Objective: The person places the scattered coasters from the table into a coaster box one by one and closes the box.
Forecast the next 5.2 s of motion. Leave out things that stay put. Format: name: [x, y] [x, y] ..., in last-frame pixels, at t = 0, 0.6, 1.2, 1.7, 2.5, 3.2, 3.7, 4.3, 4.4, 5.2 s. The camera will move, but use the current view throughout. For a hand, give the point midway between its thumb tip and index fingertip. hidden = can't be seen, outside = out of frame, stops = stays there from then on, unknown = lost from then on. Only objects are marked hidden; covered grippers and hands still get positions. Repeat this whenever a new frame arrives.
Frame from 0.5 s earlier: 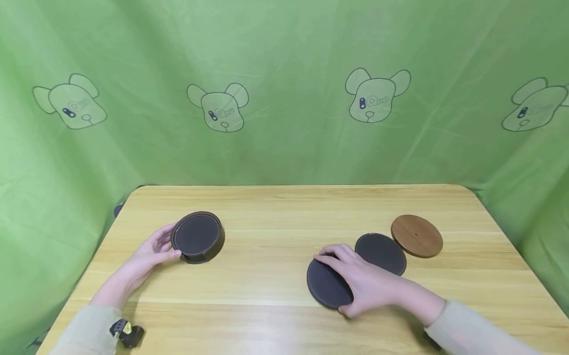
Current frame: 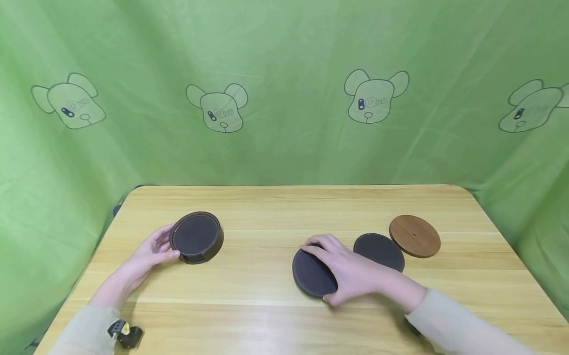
round black coaster: [317, 272] [294, 263] [272, 257] [249, 251] [218, 238] [196, 234] stops
right hand: [326, 271] [304, 262] [284, 255] [263, 249] [231, 235] [209, 232] [204, 233] [205, 232] [205, 232] [215, 230]

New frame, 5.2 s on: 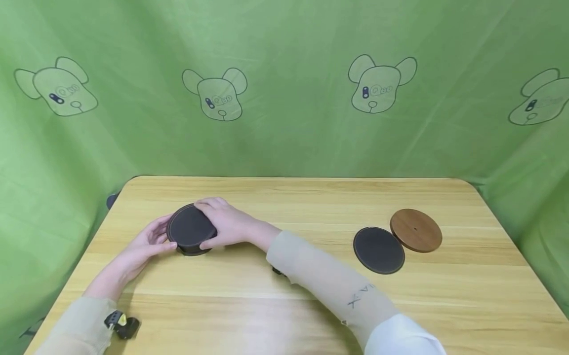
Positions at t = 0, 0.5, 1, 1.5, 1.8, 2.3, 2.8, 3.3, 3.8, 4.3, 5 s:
round black coaster: [379, 250] [379, 250] [379, 250] [379, 250] [379, 250] [379, 250] [379, 250] [378, 250] [378, 251] [377, 250] [356, 247]
right hand: [213, 222] [239, 220] [272, 226] [303, 230] [325, 231] [354, 239] [373, 246] [380, 250] [381, 250] [380, 248] [362, 245]

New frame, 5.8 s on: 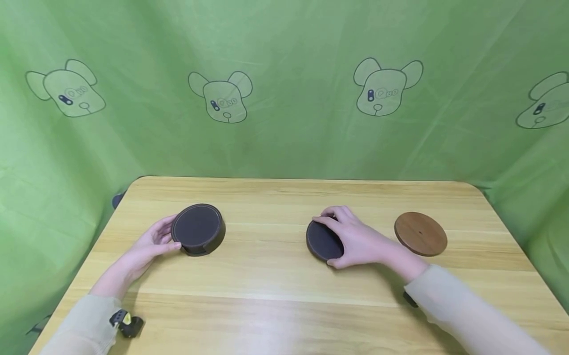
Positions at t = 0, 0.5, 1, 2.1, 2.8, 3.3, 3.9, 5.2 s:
round black coaster: [327, 240] [306, 235] [279, 231] [222, 228] [197, 227] stops
right hand: [335, 238] [314, 233] [288, 230] [233, 227] [209, 227] [204, 227] [203, 226] [239, 220]

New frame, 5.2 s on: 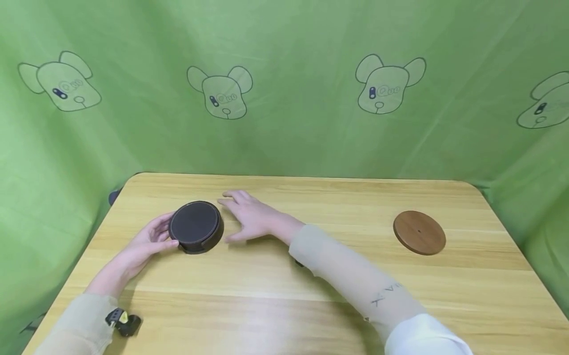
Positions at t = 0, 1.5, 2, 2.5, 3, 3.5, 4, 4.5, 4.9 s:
right hand: [237, 218] [327, 221] [361, 219] [392, 221] [415, 225] [428, 230] stops

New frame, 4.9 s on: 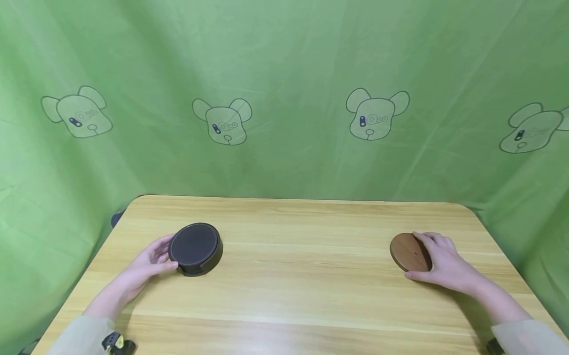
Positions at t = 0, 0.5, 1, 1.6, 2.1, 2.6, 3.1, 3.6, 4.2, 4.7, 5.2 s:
round wooden lid: [415, 253] [411, 250] [396, 245] [372, 240] [349, 236] [321, 230] [296, 227] [276, 230] [247, 232] [218, 235] [199, 238]
right hand: [420, 252] [417, 249] [403, 244] [379, 238] [357, 234] [331, 229] [306, 227] [287, 229] [260, 231] [233, 233] [213, 236]

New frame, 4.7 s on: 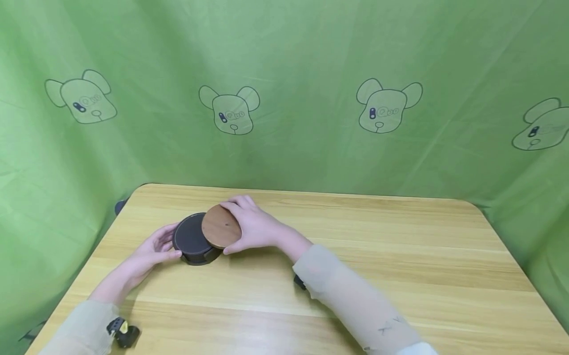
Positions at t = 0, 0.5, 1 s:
round wooden lid: [223, 227] [204, 229] [195, 234]
right hand: [237, 225] [218, 227] [209, 233]

